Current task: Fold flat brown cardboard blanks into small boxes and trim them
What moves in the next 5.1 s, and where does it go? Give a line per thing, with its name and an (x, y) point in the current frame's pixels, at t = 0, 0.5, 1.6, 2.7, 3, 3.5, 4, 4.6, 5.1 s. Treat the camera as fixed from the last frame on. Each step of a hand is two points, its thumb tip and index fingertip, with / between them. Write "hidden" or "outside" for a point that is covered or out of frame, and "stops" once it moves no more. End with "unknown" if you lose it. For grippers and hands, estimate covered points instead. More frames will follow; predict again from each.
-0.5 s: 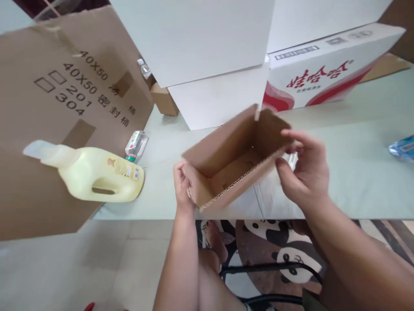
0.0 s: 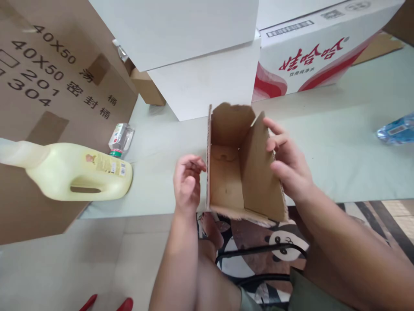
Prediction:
small brown cardboard box: (243, 168) (207, 217) (196, 186) (198, 183) stops

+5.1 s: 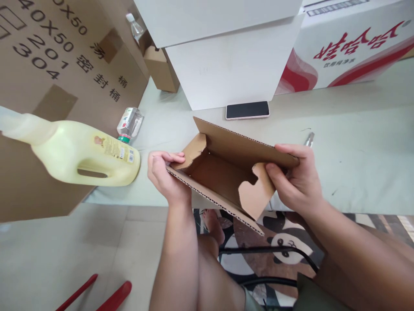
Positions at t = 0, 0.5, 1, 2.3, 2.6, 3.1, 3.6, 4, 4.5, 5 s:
small brown cardboard box: (229, 175) (229, 175) (230, 174) (227, 173) (228, 173) (226, 173) (228, 170) (237, 167) stops
left hand: (155, 152)/(171, 164) (156, 155)/(171, 164) (152, 156)/(170, 164) (152, 152)/(170, 161) (154, 154)/(171, 162) (156, 156)/(169, 162) (150, 155)/(168, 153) (151, 147)/(177, 149) (165, 143)/(185, 144) (174, 140)/(185, 142)
right hand: (268, 167)/(272, 148) (269, 166)/(273, 148) (268, 168)/(275, 149) (269, 171)/(276, 150) (268, 171)/(275, 151) (268, 172)/(275, 150) (277, 165)/(273, 153) (274, 171)/(282, 148) (269, 191)/(294, 154) (268, 187)/(289, 151)

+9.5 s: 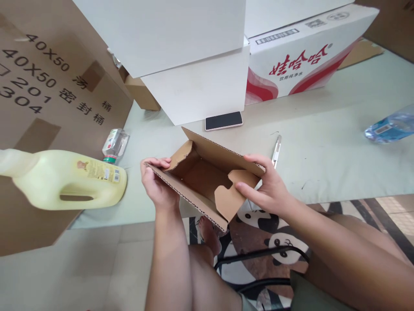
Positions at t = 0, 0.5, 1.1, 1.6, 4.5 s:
small brown cardboard box: (206, 178) (206, 178) (207, 178) (207, 178) (218, 166)
right hand: (238, 183)/(241, 159) (238, 183)/(241, 160) (240, 181)/(241, 159) (240, 182)/(241, 159) (262, 170)/(256, 143)

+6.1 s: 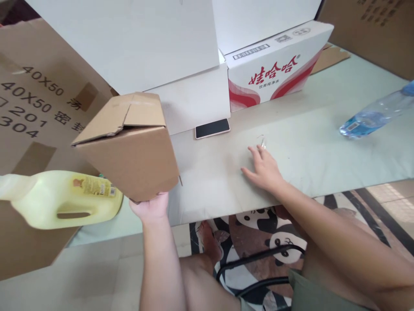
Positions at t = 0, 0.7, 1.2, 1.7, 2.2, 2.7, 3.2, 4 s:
small brown cardboard box: (133, 145) (197, 156) (192, 163) (194, 166) stops
white utility knife: (263, 150) (247, 164) (248, 167) (247, 172) stops
left hand: (127, 181)/(137, 171) (160, 175)/(167, 169) (156, 178)/(163, 171) (161, 178)/(166, 173) (160, 177)/(165, 172) (160, 177)/(166, 171) (161, 177)/(166, 171) (164, 176)/(169, 170)
right hand: (244, 165)/(249, 147) (254, 171)/(246, 163) (245, 166)/(235, 174) (243, 168)/(238, 176) (242, 170)/(237, 177) (242, 171)/(238, 180) stops

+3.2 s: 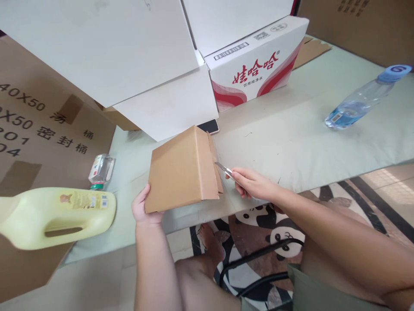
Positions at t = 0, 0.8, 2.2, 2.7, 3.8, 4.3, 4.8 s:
small brown cardboard box: (184, 168) (186, 169) (189, 169) (189, 170) (190, 169) (191, 169) (193, 167)
white utility knife: (233, 176) (234, 176) (236, 183) (236, 183) (236, 185) (241, 176) (240, 179)
left hand: (150, 186)/(156, 178) (153, 184)/(158, 177) (157, 183)/(162, 177) (157, 183)/(163, 178) (159, 182)/(163, 177) (162, 181)/(167, 177) (166, 179)/(169, 178)
right hand: (231, 173)/(228, 182) (230, 174)/(228, 182) (228, 179)/(234, 185) (228, 178)/(233, 185) (228, 179)/(234, 185) (235, 175)/(235, 174) (227, 176)/(227, 173)

